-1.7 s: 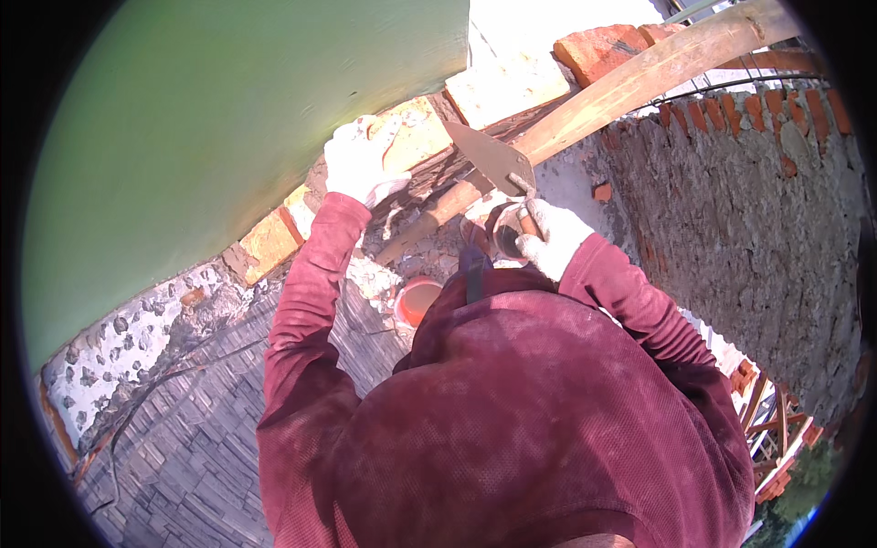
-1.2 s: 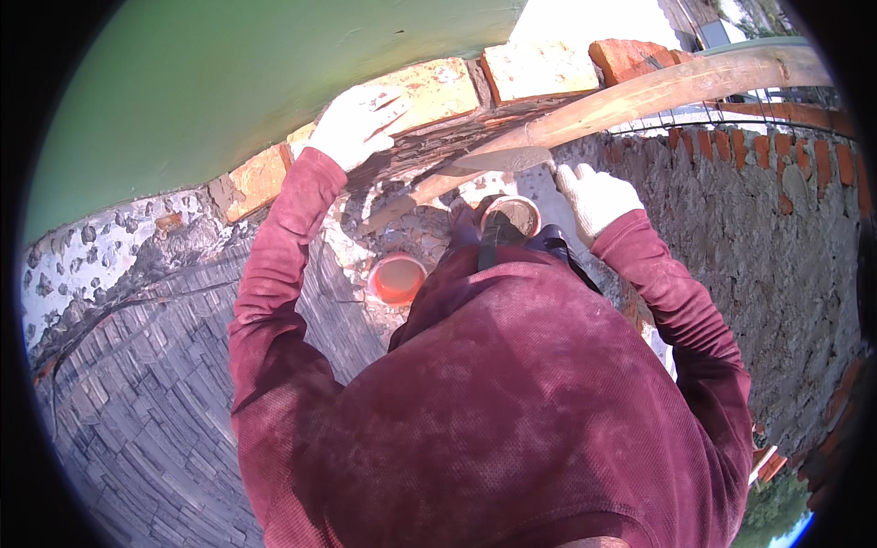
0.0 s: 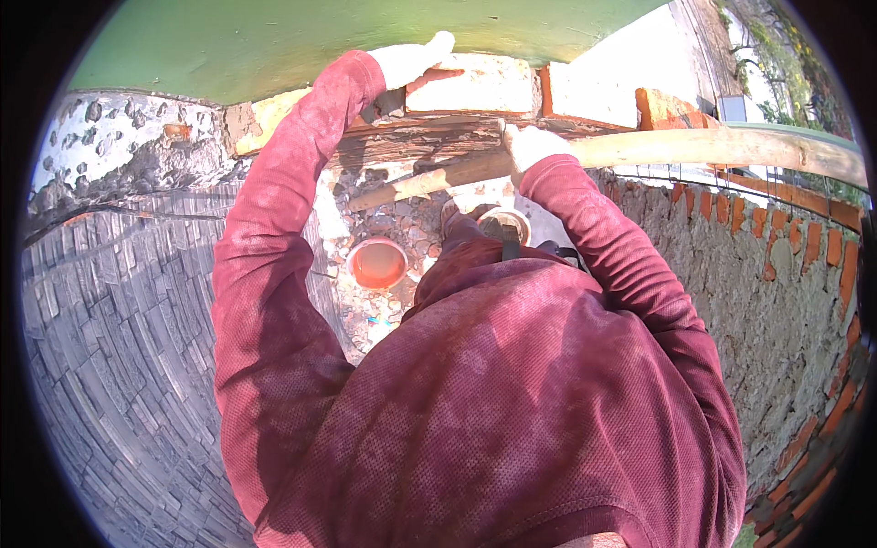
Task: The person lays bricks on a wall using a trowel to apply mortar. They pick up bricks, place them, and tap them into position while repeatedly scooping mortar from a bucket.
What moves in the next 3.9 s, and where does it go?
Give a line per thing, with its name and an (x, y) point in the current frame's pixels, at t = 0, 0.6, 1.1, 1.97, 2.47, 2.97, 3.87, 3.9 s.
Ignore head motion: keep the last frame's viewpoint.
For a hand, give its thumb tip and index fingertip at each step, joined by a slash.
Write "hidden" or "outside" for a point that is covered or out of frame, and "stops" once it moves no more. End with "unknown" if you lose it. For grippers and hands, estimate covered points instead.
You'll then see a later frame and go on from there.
steel trowel with wooden handle: (503, 132) (528, 140) (610, 155) (549, 253) (509, 212) (522, 219) (471, 279) (463, 281)
orange mortar bucket with wire handle: (503, 229) (503, 229) (503, 229) (503, 229) (498, 235) (508, 233) (464, 281) (457, 284)
left hand: (450, 42)/(440, 62) (371, 37)/(409, 32) (483, 185)/(482, 164) (478, 305)/(467, 298) (476, 235)/(461, 236) (488, 231)/(489, 234) (431, 294)/(433, 296) (421, 305)/(423, 307)
right hand: (525, 158)/(517, 131) (537, 170)/(536, 137) (609, 242)/(620, 213) (573, 279)/(570, 269) (521, 224)/(522, 219) (539, 241)/(538, 236) (510, 289)/(503, 281) (504, 295)/(497, 288)

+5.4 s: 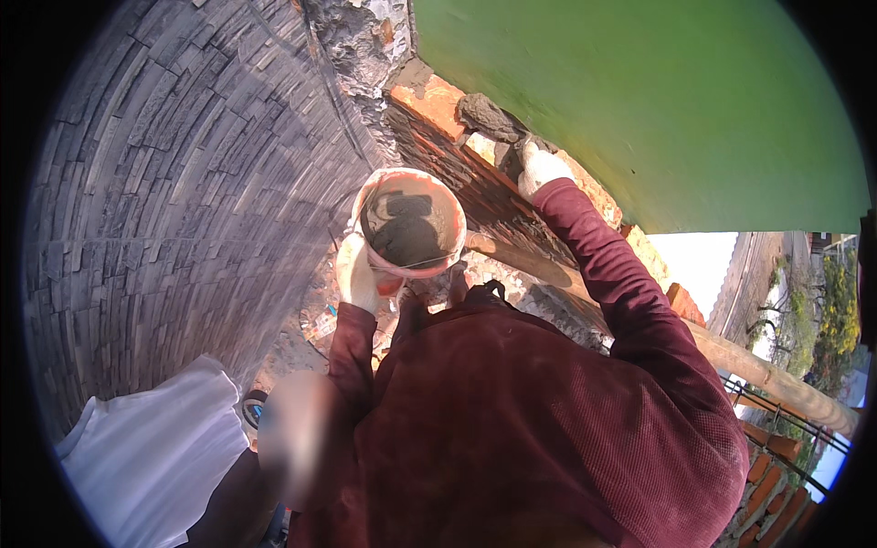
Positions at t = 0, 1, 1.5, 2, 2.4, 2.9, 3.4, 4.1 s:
steel trowel with wooden handle: (513, 126) (519, 118) (496, 154) (501, 157) (498, 171) (500, 129) (511, 132) (405, 205)
orange mortar bucket with wire handle: (408, 223) (338, 259) (348, 262) (336, 272) (331, 279) (330, 277) (347, 257) (347, 242)
left hand: (358, 234)/(371, 236) (298, 273)/(311, 268) (306, 270)/(320, 267) (296, 279)/(311, 278) (288, 281)/(301, 290) (284, 274)/(298, 278) (291, 249)/(308, 253) (284, 216)/(290, 205)
right hand: (525, 172)/(531, 156) (526, 161)/(538, 153) (512, 177)/(510, 187) (515, 183)/(514, 191) (503, 210)/(513, 203) (505, 179)/(521, 168) (538, 193)/(542, 164) (447, 266)/(450, 247)

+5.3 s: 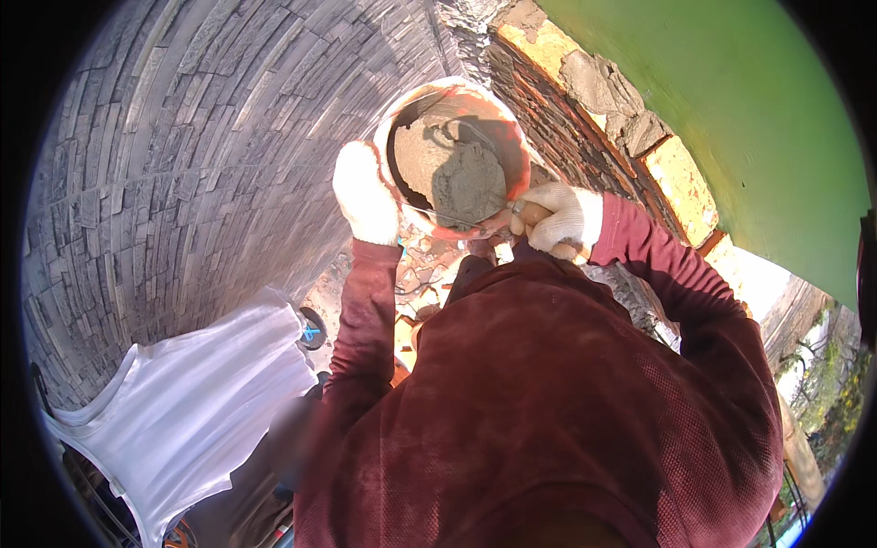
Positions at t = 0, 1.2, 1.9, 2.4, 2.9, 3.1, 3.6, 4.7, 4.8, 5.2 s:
steel trowel with wooden handle: (477, 189) (586, 29) (573, 57) (624, 132) (452, 138) (470, 165) (517, 167) (510, 201) (530, 184) (650, 118)
orange mortar bucket with wire handle: (452, 158) (387, 217) (401, 211) (412, 188) (431, 159) (429, 166) (468, 187) (486, 158) (487, 165) (466, 172)
left hand: (365, 154)/(372, 158) (329, 233)/(344, 231) (339, 219)/(354, 217) (342, 177)/(358, 178) (341, 96)/(357, 94) (360, 91)/(371, 90) (434, 102)/(438, 96) (390, 125)/(403, 131) (394, 133)/(407, 139) (398, 152)/(406, 153)
right hand: (540, 244)/(523, 238) (596, 77)/(612, 69) (580, 87)/(579, 103) (612, 167)/(609, 169) (497, 197)/(495, 163) (528, 228)/(529, 204) (530, 242)/(536, 233) (563, 269)/(541, 260) (586, 265)/(569, 257) (637, 174)/(652, 163)

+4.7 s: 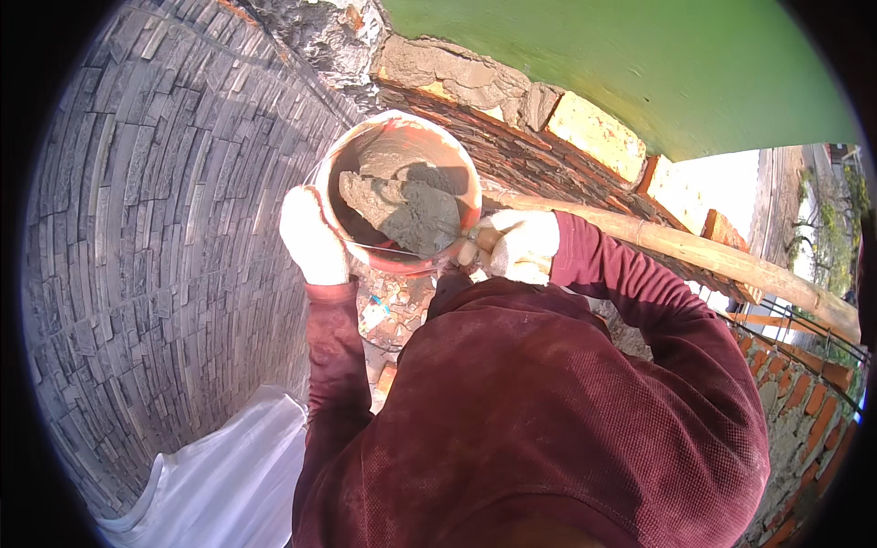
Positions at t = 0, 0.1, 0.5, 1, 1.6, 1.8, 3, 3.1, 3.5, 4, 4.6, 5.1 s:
steel trowel with wooden handle: (428, 219) (442, 196) (536, 87) (533, 112) (547, 112) (503, 94) (404, 153) (369, 155) (344, 147) (346, 220) (377, 135) (396, 240)
orange mortar bucket with wire handle: (399, 192) (407, 197) (395, 212) (385, 234) (373, 249) (363, 263) (372, 218) (368, 208) (344, 202) (337, 209) (343, 211) (371, 247)
left hand: (306, 196)/(319, 197) (316, 202)/(329, 203) (330, 218)/(339, 216) (326, 228)/(343, 229) (326, 250)/(341, 255) (317, 270)/(334, 271) (304, 184)/(305, 186) (293, 173)/(296, 174) (246, 162)/(261, 170) (240, 166)/(253, 170) (298, 154)/(301, 138) (375, 162)/(390, 139)
right hand: (500, 259)/(478, 260) (523, 246)/(506, 246) (547, 144)/(556, 127) (540, 138)/(546, 143) (582, 124)/(586, 113) (527, 94)/(530, 77) (482, 193)/(473, 160) (430, 174)/(431, 152) (402, 182)/(411, 169) (396, 222)/(403, 210) (419, 175)/(423, 158) (455, 271)/(451, 267)

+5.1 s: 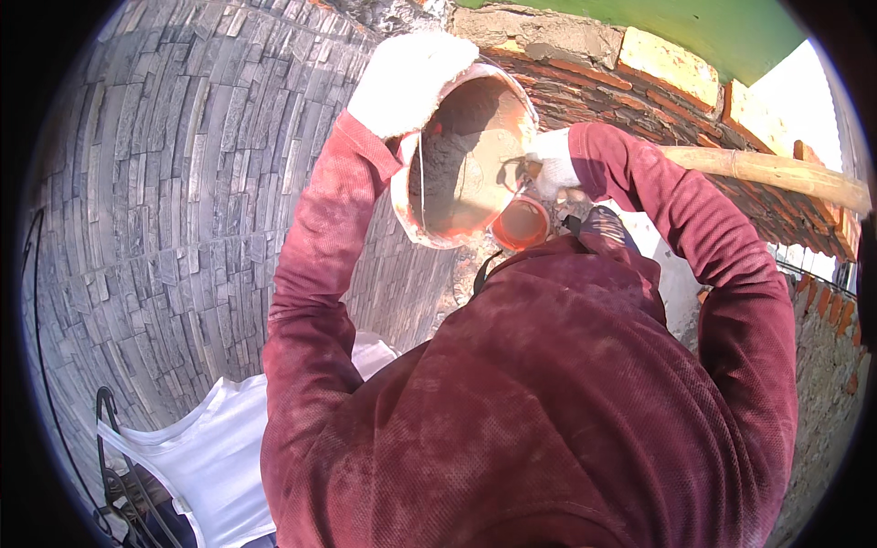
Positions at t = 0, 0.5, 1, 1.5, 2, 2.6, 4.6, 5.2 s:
steel trowel with wooden handle: (493, 171) (422, 186) (465, 157) (524, 2) (529, 20) (541, 26) (528, 139) (559, 178)
orange mortar bucket with wire handle: (463, 155) (401, 154) (439, 137) (473, 102) (498, 98) (506, 100) (513, 168) (536, 175)
left hand: (456, 74)/(466, 54) (280, 100)/(307, 97) (344, 177)/(364, 173) (416, 140)/(423, 141) (455, 118)/(472, 121) (469, 123)/(469, 119) (439, 172)/(454, 174) (456, 159)/(455, 157)
right hand: (556, 201)/(552, 197) (498, 239)/(510, 235) (542, 185)/(528, 186) (552, 44)/(555, 31) (559, 26)/(575, 35) (563, 32)/(585, 36) (607, 147)/(587, 116) (601, 188)/(590, 177)

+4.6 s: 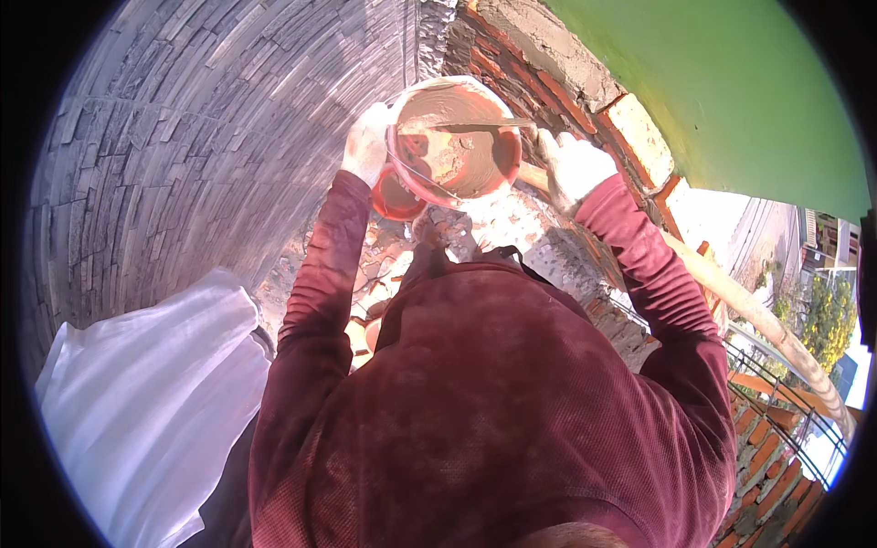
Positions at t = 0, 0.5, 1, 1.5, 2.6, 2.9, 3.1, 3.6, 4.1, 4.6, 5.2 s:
steel trowel with wooden handle: (491, 125) (495, 171) (533, 185) (529, 233) (505, 218) (501, 216) (507, 203) (564, 201) (600, 186) (616, 158) (623, 177)
orange mortar bucket with wire handle: (454, 141) (481, 160) (512, 170) (569, 212) (564, 206) (564, 201) (559, 188) (504, 157) (435, 142) (438, 146) (446, 150)
left hand: (379, 111)/(389, 119) (420, 108)/(417, 105) (473, 102)/(466, 97) (570, 150)/(577, 139) (552, 155)/(545, 135) (525, 177)/(518, 161) (519, 177)/(512, 163) (455, 129)/(459, 121) (380, 119)/(383, 117) (382, 121)/(387, 129) (393, 122)/(397, 129)
right hand: (560, 169)/(557, 136) (529, 197)/(521, 182) (563, 233)/(560, 215) (556, 258)/(546, 254) (561, 229)/(560, 212) (536, 250)/(540, 222) (538, 243)/(545, 218) (556, 246)/(573, 231) (584, 229)/(594, 225) (626, 191)/(628, 190) (632, 198)/(636, 195)

